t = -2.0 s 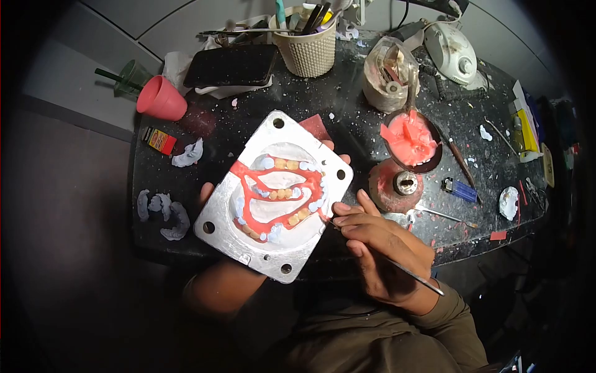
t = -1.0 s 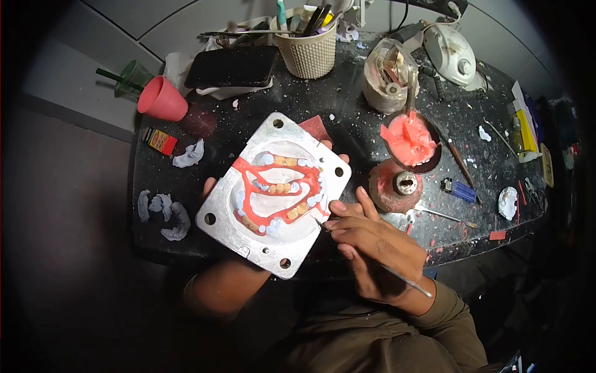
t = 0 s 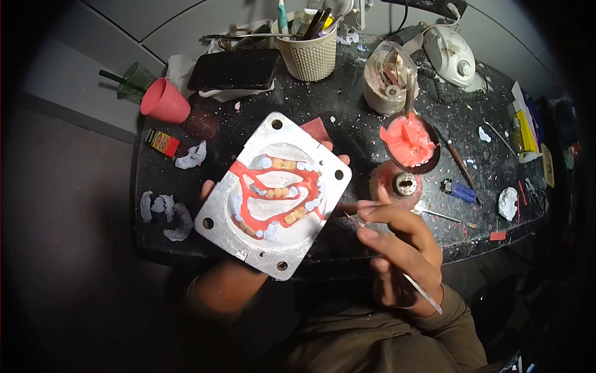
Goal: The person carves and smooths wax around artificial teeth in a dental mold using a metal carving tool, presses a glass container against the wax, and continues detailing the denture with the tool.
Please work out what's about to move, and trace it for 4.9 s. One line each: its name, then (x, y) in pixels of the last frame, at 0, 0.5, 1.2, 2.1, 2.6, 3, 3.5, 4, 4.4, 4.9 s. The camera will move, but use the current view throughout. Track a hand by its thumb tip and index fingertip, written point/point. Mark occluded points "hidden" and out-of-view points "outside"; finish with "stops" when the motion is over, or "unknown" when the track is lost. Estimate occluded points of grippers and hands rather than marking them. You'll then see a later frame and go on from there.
metal dental flask with wax and teeth: (273, 195) (274, 199) (276, 201) (285, 197) (283, 197) (280, 201) (279, 203) (288, 212) (294, 222) (304, 232)
flat metal wax knife: (395, 263) (377, 269) (376, 269) (376, 273) (397, 264) (389, 261) (391, 261) (425, 266) (395, 274) (396, 273)
left hand: (198, 175)/(302, 125) (209, 167)/(308, 140) (229, 183)/(311, 142) (263, 156)/(332, 148) (238, 158)/(317, 134) (201, 179)/(312, 134) (214, 188)/(316, 140) (213, 180)/(327, 142) (227, 202)/(332, 159) (253, 267)/(325, 150)
right hand: (367, 253)/(359, 231) (339, 249)/(339, 227) (343, 244)/(339, 228) (344, 257)/(341, 240) (356, 250)/(353, 234) (351, 243)/(348, 228) (364, 243)/(358, 226) (383, 266)/(390, 233) (352, 261)/(356, 245) (353, 252)/(353, 242)

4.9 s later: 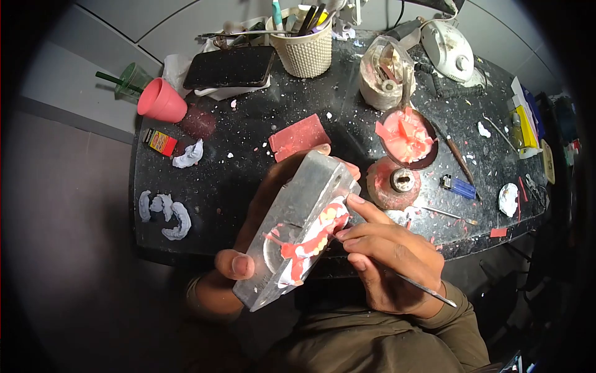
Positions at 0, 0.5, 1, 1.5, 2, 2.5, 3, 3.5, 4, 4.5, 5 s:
flat metal wax knife: (393, 271) (397, 264) (402, 276) (394, 284) (394, 282) (395, 279) (394, 279) (395, 277) (397, 271) (399, 273) (401, 267)
left hand: (245, 266)/(320, 146) (257, 274)/(321, 150) (238, 231)/(336, 167) (246, 246)/(343, 175) (245, 242)/(344, 176) (241, 235)/(346, 176) (239, 219)/(346, 171) (238, 195)/(339, 173) (246, 180)/(315, 183) (247, 173)/(321, 179) (245, 164)/(338, 175)
right hand: (349, 249)/(348, 239) (352, 247)/(350, 238) (356, 268)/(359, 251) (348, 275)/(348, 259) (349, 270)/(352, 254) (350, 268)/(353, 253) (350, 267)/(355, 252) (353, 263)/(357, 249) (352, 259)/(357, 243) (357, 254)/(361, 241) (362, 257)/(363, 236)

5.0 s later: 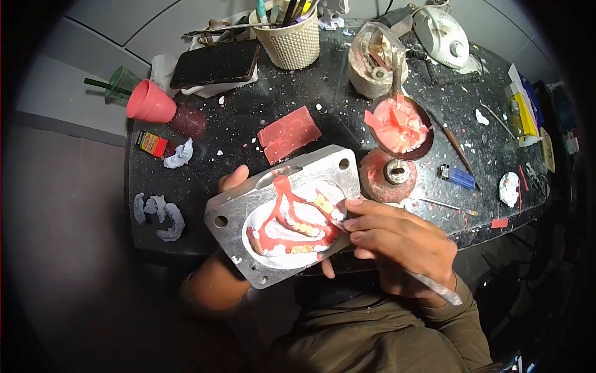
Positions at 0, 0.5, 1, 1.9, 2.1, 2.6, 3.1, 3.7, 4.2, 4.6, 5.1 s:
metal dental flask with wax and teeth: (284, 216) (282, 210) (282, 212) (279, 219) (277, 219) (279, 217) (276, 216) (273, 214) stops
flat metal wax knife: (396, 265) (440, 263) (396, 259) (390, 270) (387, 270) (389, 268) (386, 271) (381, 274) (385, 269) (391, 258) (392, 251)
left hand: (231, 161)/(329, 168) (230, 150)/(335, 155) (229, 155)/(331, 163) (212, 184)/(318, 166) (213, 181)/(320, 166) (205, 178)/(316, 165) (216, 183)/(319, 160) (217, 184)/(317, 160) (210, 175)/(312, 153) stops
right hand: (355, 254)/(355, 233) (394, 266)/(401, 242) (353, 248)/(357, 229) (343, 272)/(343, 251) (342, 273)/(341, 252) (344, 263)/(343, 248) (341, 261)/(341, 247) (337, 257)/(336, 248) (341, 252)/(339, 243) (351, 243)/(345, 235) (351, 239)/(344, 230)

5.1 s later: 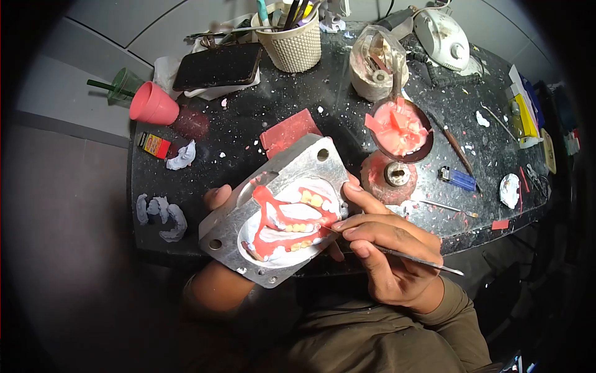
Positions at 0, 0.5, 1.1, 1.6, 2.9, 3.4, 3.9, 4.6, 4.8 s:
metal dental flask with wax and teeth: (277, 212) (278, 211) (279, 218) (288, 228) (284, 231) (285, 228) (283, 223) (272, 210) (275, 210)
flat metal wax knife: (392, 252) (389, 251) (392, 262) (391, 258) (385, 277) (386, 274) (394, 271) (410, 290) (362, 292)
left hand: (215, 179)/(317, 153) (211, 181)/(315, 153) (220, 217)/(323, 150) (238, 248)/(316, 146) (228, 224)/(337, 173) (229, 216)/(337, 173) (222, 190)/(326, 174) (208, 164)/(322, 147) (210, 167)/(322, 148)
right hand: (352, 240)/(345, 231) (352, 238)/(345, 230) (346, 252)/(346, 237) (343, 245)/(342, 235) (341, 270)/(337, 257) (344, 264)/(338, 254) (350, 264)/(348, 254) (371, 296)/(366, 273) (330, 300)/(324, 271)

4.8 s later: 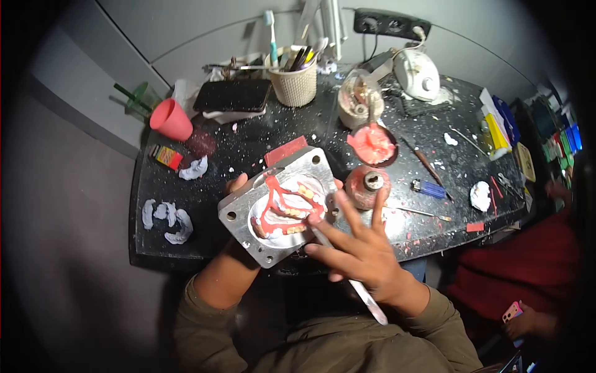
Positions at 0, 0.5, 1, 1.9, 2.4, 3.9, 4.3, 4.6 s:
metal dental flask with wax and teeth: (278, 206) (281, 201) (279, 203) (269, 196) (253, 200) (279, 248) (282, 253) (280, 253)
flat metal wax knife: (350, 275) outside (337, 263) (459, 227) (396, 220) stops
thin double-ended metal carver: hidden hidden hidden hidden hidden (528, 247) (385, 251) (375, 250)
left hand: (232, 167)/(315, 162) (229, 161)/(314, 154) (230, 159)/(309, 157) (218, 167)/(306, 146) (222, 185)/(272, 157) (262, 202)/(305, 188) (268, 203)/(316, 209) (272, 197)/(324, 212)
right hand: (324, 277)/(318, 253) outside (325, 275)/(305, 257) (446, 227)/(431, 231) (456, 215)/(460, 215) (537, 227)/(509, 234) (372, 250)/(359, 246) (342, 255)/(339, 245)

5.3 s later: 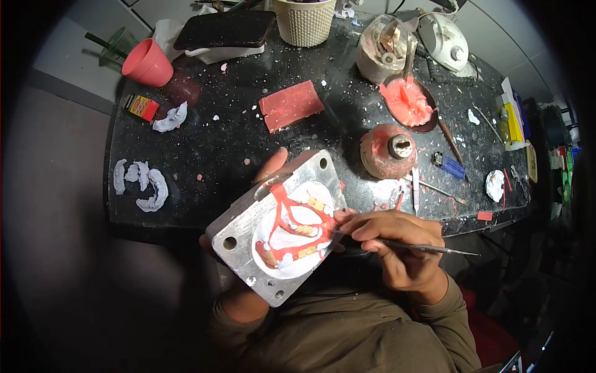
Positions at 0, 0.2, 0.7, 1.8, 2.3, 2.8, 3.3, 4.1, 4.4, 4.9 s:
metal dental flask with wax and teeth: (278, 227) (277, 225) (275, 225) (280, 224) (279, 224) (280, 227) (280, 229) (367, 286) (364, 287) (351, 296)
thin double-ended metal carver: (404, 244) (404, 240) (402, 245) (401, 247) (398, 250) (401, 256) (482, 247) (469, 285) (467, 286) (452, 292)
left hand: (265, 154)/(339, 175) (265, 155)/(335, 178) (258, 161)/(326, 177) (227, 176)/(290, 170) (215, 183)/(277, 168) (220, 182)/(283, 168) (278, 156)/(349, 178) (295, 238)/(386, 217) (296, 249)/(377, 225) (315, 262)/(357, 224)
right hand: (359, 240)/(356, 232) (359, 237)/(357, 228) (357, 238)/(355, 228) (359, 243)/(355, 234) (355, 245)/(350, 237) (355, 249)/(349, 238) (467, 268)/(451, 252) (436, 278)/(444, 272) (434, 278)/(442, 273) (417, 285)/(420, 281)

